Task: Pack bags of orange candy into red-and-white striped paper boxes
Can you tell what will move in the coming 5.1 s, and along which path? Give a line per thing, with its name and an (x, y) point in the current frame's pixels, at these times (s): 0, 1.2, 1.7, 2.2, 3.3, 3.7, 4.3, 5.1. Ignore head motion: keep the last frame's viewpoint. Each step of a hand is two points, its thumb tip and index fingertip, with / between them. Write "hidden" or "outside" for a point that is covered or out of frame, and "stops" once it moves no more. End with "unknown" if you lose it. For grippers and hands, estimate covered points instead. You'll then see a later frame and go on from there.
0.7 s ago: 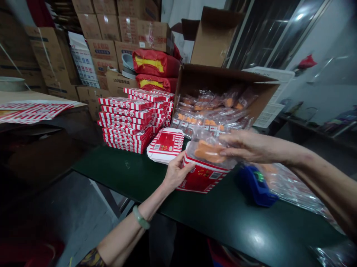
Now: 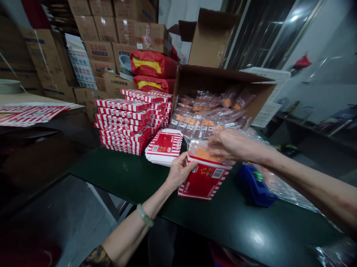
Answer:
red-and-white striped paper box: (204, 178) (203, 188) (205, 193) (206, 188) (207, 196) (204, 188) (202, 187) (203, 192)
left hand: (197, 162)/(196, 154) (194, 170)/(192, 155) (199, 171)/(194, 163) (200, 173)/(195, 177) (199, 170)/(194, 170) (197, 171)/(189, 155) (190, 165)/(190, 168) (186, 171)/(191, 172)
right hand: (213, 153)/(215, 153) (217, 168)/(206, 171) (209, 181)/(206, 185) (242, 185)/(237, 175) (229, 189)/(228, 184) (224, 179)/(230, 166) (229, 177)/(234, 166) (210, 189)/(207, 189)

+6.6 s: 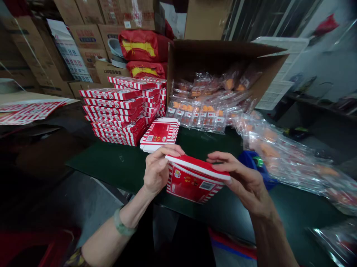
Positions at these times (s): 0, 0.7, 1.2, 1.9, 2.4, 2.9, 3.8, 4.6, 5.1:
red-and-white striped paper box: (194, 180) (194, 185) (195, 179) (197, 170) (199, 169) (199, 172) (206, 185) (181, 193) (111, 103)
left hand: (168, 160)/(179, 159) (181, 162)/(184, 163) (196, 173)/(187, 160) (197, 164)/(191, 156) (198, 165)/(193, 156) (195, 164)/(191, 158) (208, 191)/(211, 192) outside/(182, 249) (91, 120)/(101, 113)
right hand: (226, 180)/(216, 172) (220, 177)/(214, 176) (210, 173)/(212, 169) (272, 165)/(270, 167) (269, 178)/(266, 178) (248, 181)/(249, 191) (213, 176)/(217, 198) unknown

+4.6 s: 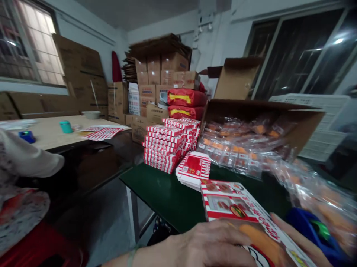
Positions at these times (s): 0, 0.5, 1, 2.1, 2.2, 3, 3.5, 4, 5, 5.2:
red-and-white striped paper box: (245, 222) (174, 139) (167, 125) (164, 126) stops
red-and-white striped paper box: (194, 165) (194, 165) (194, 165) (212, 179) (222, 192) (252, 226) (242, 201) (238, 209) (257, 222) (258, 224)
left hand: outside (167, 150)/(173, 147) (174, 128)/(174, 129) (207, 174)/(203, 168) (218, 187)/(218, 180) (256, 226)/(249, 211) (237, 188)/(231, 182) (234, 197)/(230, 188) (246, 223)/(230, 185) (243, 210)/(238, 196)

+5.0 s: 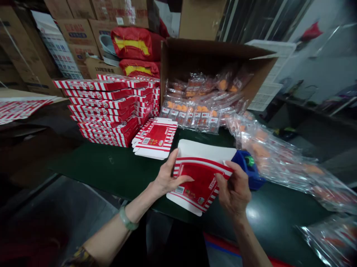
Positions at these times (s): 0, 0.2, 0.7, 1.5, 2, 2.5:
red-and-white striped paper box: (198, 178) (196, 182) (194, 188) (194, 194) (193, 193) (198, 172)
left hand: (191, 180)/(175, 148) (183, 173)/(180, 159) (175, 159)/(183, 158) (191, 161)/(189, 164) (184, 176)/(191, 168) (194, 167)/(192, 162)
right hand: (217, 175)/(225, 163) (225, 180)/(221, 177) (233, 174)/(228, 172) (222, 174)/(215, 175) (215, 189)/(213, 177) (265, 169)/(265, 170)

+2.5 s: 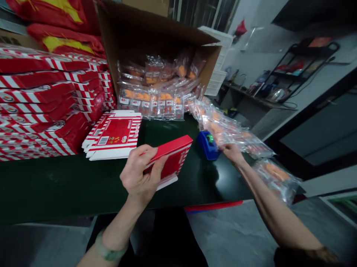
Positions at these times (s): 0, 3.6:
red-and-white striped paper box: (166, 160) (159, 175)
left hand: (162, 157)/(159, 153) (153, 165)/(153, 166)
right hand: (220, 143)/(220, 144) (294, 177)/(292, 182)

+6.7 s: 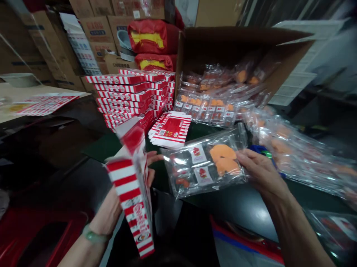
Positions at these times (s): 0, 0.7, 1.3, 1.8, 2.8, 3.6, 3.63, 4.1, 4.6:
red-and-white striped paper box: (133, 191) (216, 177) (216, 177) (216, 177) (216, 177) (216, 177) (216, 177) (216, 177) (203, 175)
clear bag of orange candy: (206, 162) (269, 159) (193, 187) (184, 188) (157, 231) (174, 191) (175, 190) (188, 194) (287, 177)
left hand: (148, 164)/(152, 156) (209, 165)/(202, 147) (181, 182)/(181, 182) (169, 179)/(169, 171) (159, 200)/(156, 198) (120, 174)/(146, 167) (118, 175)/(147, 171) (166, 189)/(160, 173) (221, 188)/(206, 153)
right hand: (238, 155)/(233, 156) (311, 188)/(303, 184) (218, 183)/(218, 178) (200, 178)/(203, 181) (204, 201)/(201, 211) (193, 182)/(192, 167) (194, 181)/(193, 167) (205, 189)/(204, 174) (315, 188)/(320, 189)

